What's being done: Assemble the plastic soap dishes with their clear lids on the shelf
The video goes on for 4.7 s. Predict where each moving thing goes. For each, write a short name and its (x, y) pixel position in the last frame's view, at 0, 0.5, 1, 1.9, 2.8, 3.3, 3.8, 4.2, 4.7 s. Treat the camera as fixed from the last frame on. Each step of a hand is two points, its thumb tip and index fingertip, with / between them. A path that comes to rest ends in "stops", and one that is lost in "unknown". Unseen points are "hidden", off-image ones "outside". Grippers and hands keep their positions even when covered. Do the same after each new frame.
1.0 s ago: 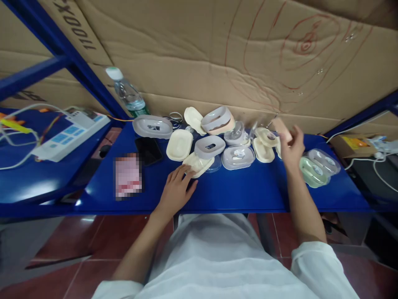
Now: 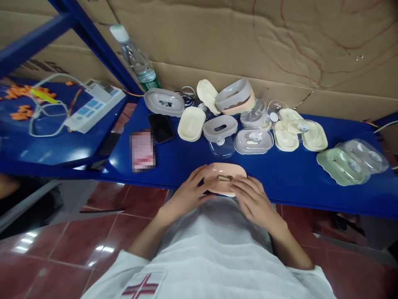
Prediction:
peach soap dish body: (224, 179) (225, 175) (223, 175) (247, 167) (231, 171) (232, 176) (278, 179) (318, 175) (318, 175)
cream soap dish base: (224, 191) (223, 177) (222, 176) (248, 169) hidden hidden hidden hidden hidden
clear lid with sticker: (221, 147) (221, 147) (221, 147) (216, 177) (232, 169) (233, 174) (282, 178) (323, 173) (323, 173)
grey soap dish body: (253, 142) (253, 142) (253, 142) (253, 142) (253, 142) (253, 142) (253, 142) (253, 142) (251, 153)
clear lid with sticker: (255, 138) (255, 138) (255, 138) (255, 138) (255, 138) (255, 138) (255, 138) (255, 138) (253, 150)
left hand: (213, 195)/(220, 179) (214, 189)/(218, 169) (210, 188)/(213, 171) (206, 194)/(216, 182) (228, 186)/(238, 177) (226, 187)/(236, 174) (216, 169)/(222, 152) (205, 155)/(208, 143) (233, 178)/(243, 161)
right hand: (238, 198)/(227, 186) (232, 194)/(223, 184) (232, 191)/(223, 183) (253, 183)/(250, 174) (240, 187)/(243, 169) (237, 191)/(241, 176) (280, 196)/(292, 183) (269, 185)/(275, 171) (251, 168)/(250, 156)

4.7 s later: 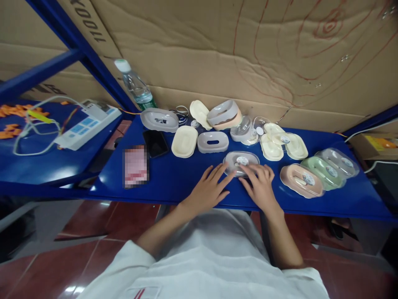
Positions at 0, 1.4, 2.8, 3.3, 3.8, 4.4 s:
grey soap dish body: (241, 164) (237, 167) (253, 156) stops
clear lid with sticker: (243, 161) (262, 168) (262, 168) (262, 168) (264, 169) (229, 170)
cream soap dish base: hidden (236, 194) (233, 172) (228, 183) (221, 177) (225, 181)
grey soap dish body: (213, 142) (213, 142) (200, 173) (224, 173) (221, 176) (225, 179)
left hand: (226, 190)/(234, 172) (226, 197)/(228, 192) (195, 188)/(201, 181) (219, 190)/(226, 183) (217, 190)/(222, 186) (217, 192)/(218, 176)
right hand: (243, 178)/(240, 167) (243, 182)/(240, 174) (235, 184)/(233, 176) (238, 186)/(233, 174) (251, 174)/(252, 163) (243, 185)/(235, 174)

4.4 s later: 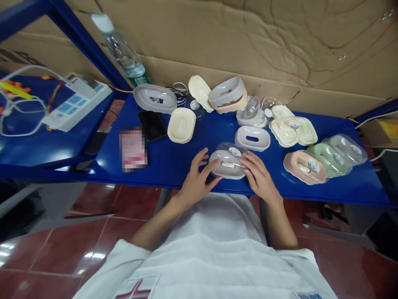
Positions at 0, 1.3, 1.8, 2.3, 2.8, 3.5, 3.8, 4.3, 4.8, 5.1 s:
grey soap dish body: (252, 138) (252, 138) (252, 138) (252, 138) (252, 138) (226, 158) stops
clear lid with sticker: (232, 155) (228, 159) (228, 156) (263, 166) (288, 156) (292, 154) stops
grey soap dish body: (228, 164) (228, 161) (228, 159) (261, 168) (284, 158) stops
left hand: (219, 177)/(221, 161) (221, 174)/(226, 166) (220, 172)/(226, 164) (218, 172)/(225, 163) (218, 173)/(222, 168) (216, 167)/(218, 166) stops
right hand: (246, 171)/(239, 160) (235, 177)/(231, 165) (236, 174)/(231, 161) (262, 183)/(267, 172) (278, 167)/(286, 151) (246, 124)/(253, 105) (248, 111)/(267, 93) (249, 125)/(249, 118) (244, 124)/(237, 109) (219, 141)/(212, 131)

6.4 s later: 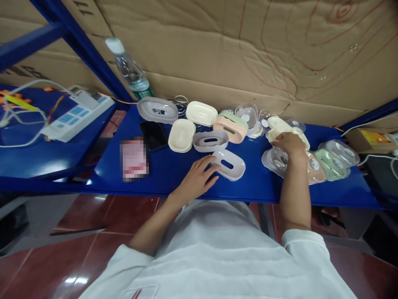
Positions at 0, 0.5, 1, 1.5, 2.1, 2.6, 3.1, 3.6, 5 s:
grey soap dish body: (228, 164) (222, 163) (221, 160) (220, 164) (221, 171) (222, 172) (222, 171) (220, 173) (219, 173)
cream soap dish base: (274, 137) (269, 137) (245, 154) (227, 178) (228, 181) (223, 174) (222, 172) (220, 173) hidden
clear lid with sticker: (265, 120) (265, 120) (265, 120) (265, 120) (265, 120) (265, 120) (265, 120) hidden (219, 169)
left hand: (217, 176)/(221, 169) (216, 174)/(217, 171) (215, 171)/(214, 167) (218, 176)/(216, 171) (220, 188)/(223, 181) (219, 190)/(224, 182) (220, 191)/(224, 181) (216, 187)/(219, 180) (216, 187)/(215, 171)
right hand: (273, 144)/(276, 141) (273, 134)/(272, 133) (243, 154)/(237, 156) (246, 173)/(240, 158) (234, 183)/(229, 170) (236, 183)/(230, 172) (254, 160)/(248, 151) unknown

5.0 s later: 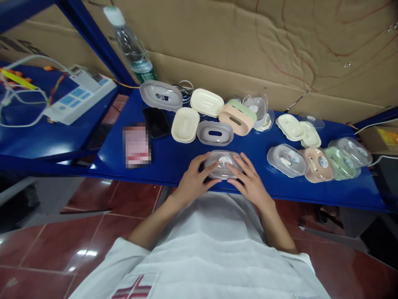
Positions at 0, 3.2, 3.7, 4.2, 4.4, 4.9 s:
grey soap dish body: (222, 165) (257, 146) stops
grey soap dish body: (215, 133) (215, 133) (215, 133) (215, 133) (215, 133) (221, 155)
cream soap dish base: (185, 125) (185, 125) (185, 123) (187, 123) (187, 125) (182, 158)
clear lid with sticker: (224, 161) (259, 142) stops
left hand: (218, 179)/(219, 163) (203, 153)/(207, 142) (199, 146)/(198, 133) (206, 143)/(205, 125) (201, 148)/(205, 133) (183, 179)/(189, 167)
right hand: (230, 180)/(225, 163) (233, 198)/(218, 193) (231, 176)/(224, 170) (229, 175)/(222, 170) (227, 175)/(219, 169) (232, 165)/(226, 164)

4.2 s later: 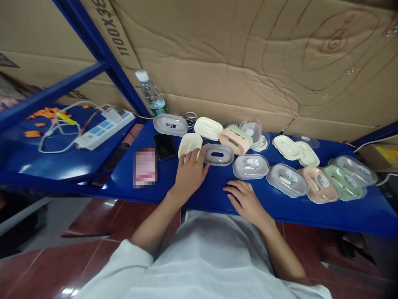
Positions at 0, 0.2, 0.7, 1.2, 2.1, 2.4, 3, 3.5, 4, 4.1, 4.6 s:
grey soap dish body: (218, 154) (218, 154) (220, 175) (224, 201) (227, 178) (216, 182) (217, 183) stops
cream soap dish base: (190, 146) (190, 148) (184, 178) (209, 186) (209, 183) (215, 183) (217, 184) (216, 185) hidden hidden hidden
clear lid with sticker: (250, 131) (250, 131) (250, 131) (250, 131) (250, 131) (250, 131) (257, 125) (264, 118) (221, 179) (222, 180) (220, 182)
left hand: (207, 164)/(206, 148) (203, 168)/(206, 155) (185, 199)/(191, 187) (203, 201)/(204, 181) (209, 194)/(206, 175) (210, 198)/(211, 179) (210, 198)/(212, 183) (210, 198)/(211, 180) (210, 200)/(207, 174) (210, 200)/(207, 174) (210, 200)/(208, 177)
right hand: (230, 195)/(223, 190) (227, 194)/(219, 189) (231, 185)/(226, 184) (242, 180)/(235, 182) (234, 195)/(227, 183) (221, 200)/(213, 192) unknown

